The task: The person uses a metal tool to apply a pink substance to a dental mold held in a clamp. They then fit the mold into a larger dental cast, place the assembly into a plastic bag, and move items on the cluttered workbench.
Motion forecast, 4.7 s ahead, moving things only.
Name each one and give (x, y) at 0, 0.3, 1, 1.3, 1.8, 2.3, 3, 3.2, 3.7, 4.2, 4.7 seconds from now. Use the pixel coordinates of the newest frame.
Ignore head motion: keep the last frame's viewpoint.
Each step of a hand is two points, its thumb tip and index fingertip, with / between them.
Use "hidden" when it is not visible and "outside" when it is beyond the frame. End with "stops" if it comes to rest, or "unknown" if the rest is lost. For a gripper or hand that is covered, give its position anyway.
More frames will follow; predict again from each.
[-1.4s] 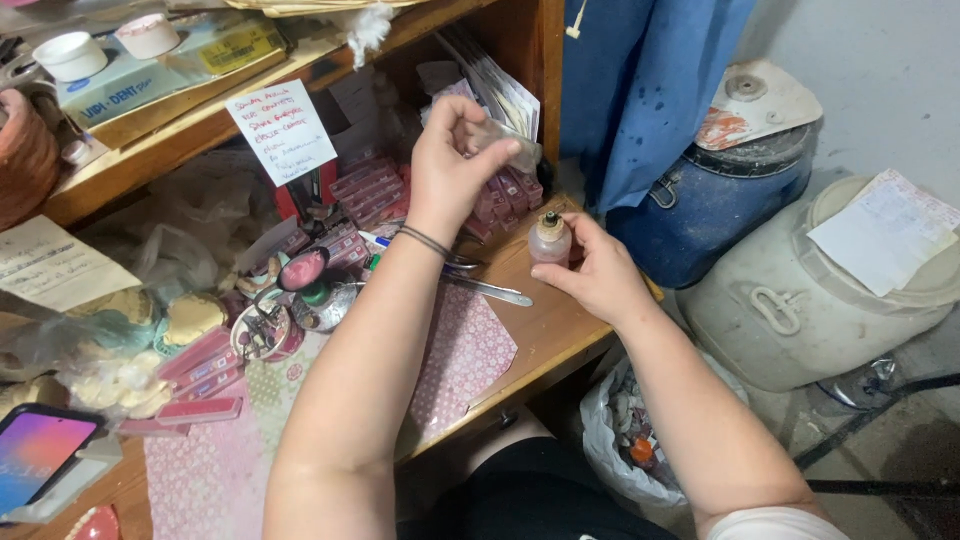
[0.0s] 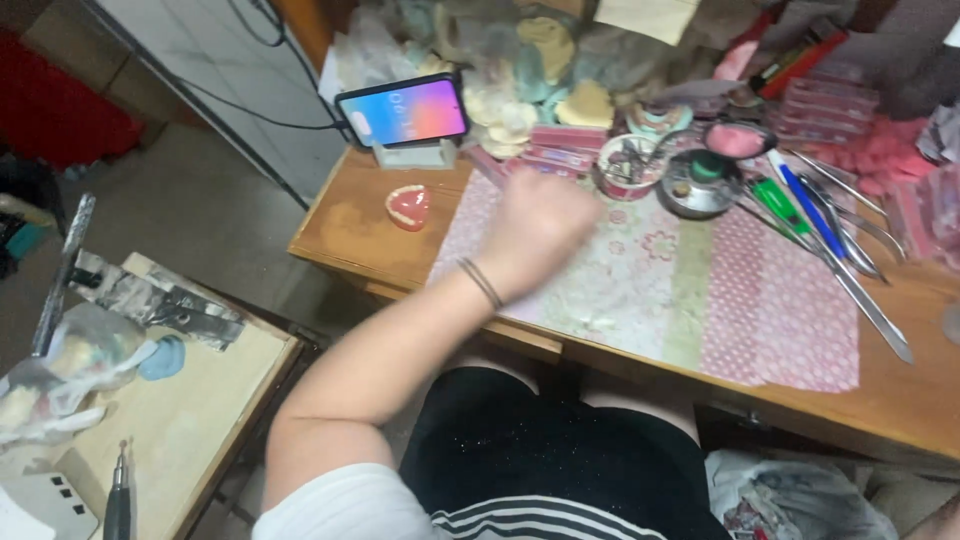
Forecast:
pink denture with white teeth: (406, 206) (406, 206) (406, 206) (406, 206) (406, 206) (410, 214) (194, 256) (206, 261) (458, 247) (567, 221) (555, 229)
flat pink plastic case: hidden (535, 185) (576, 108) (563, 118) (572, 114) stops
flat pink plastic case: (486, 165) (506, 166) (560, 169) (557, 162) (552, 152) (552, 170) stops
left hand: (578, 207)/(588, 225) (498, 168)/(503, 162) (530, 183)/(521, 177) (567, 154)/(572, 157) (559, 167)/(564, 167) (409, 219)/(392, 203) (175, 252)/(162, 226) (215, 264)/(180, 238) (449, 225)/(443, 201) (357, 204)/(348, 199) (371, 193)/(354, 225)

